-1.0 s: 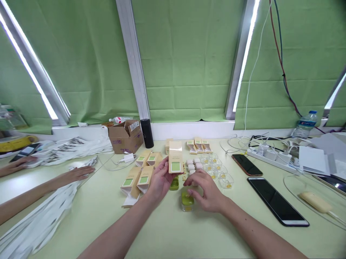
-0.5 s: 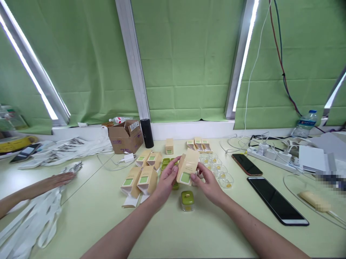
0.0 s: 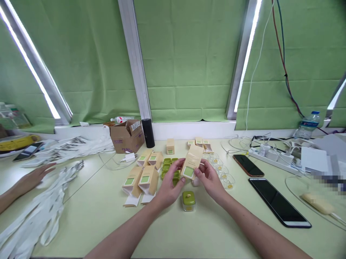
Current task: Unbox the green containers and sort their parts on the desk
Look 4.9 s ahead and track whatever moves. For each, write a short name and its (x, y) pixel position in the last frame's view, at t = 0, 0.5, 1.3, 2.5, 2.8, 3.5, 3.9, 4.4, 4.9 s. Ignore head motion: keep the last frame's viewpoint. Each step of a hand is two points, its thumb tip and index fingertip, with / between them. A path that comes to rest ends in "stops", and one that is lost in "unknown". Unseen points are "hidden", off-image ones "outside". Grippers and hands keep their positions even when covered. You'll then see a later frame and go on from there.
left hand: (186, 178)/(185, 160) (187, 177)/(185, 160) (185, 177)/(184, 161) (185, 176)/(185, 160) (184, 178)/(185, 159) (183, 182)/(185, 157) (181, 174)/(184, 157) (190, 176)/(184, 160) (179, 166)/(182, 159)
right hand: (195, 168)/(194, 162) (194, 169)/(194, 162) (191, 172)/(191, 162) (194, 169)/(192, 163) (194, 169)/(192, 163) (197, 167)/(188, 166) (196, 167)/(190, 166) (196, 166)/(190, 169) (200, 162)/(195, 163)

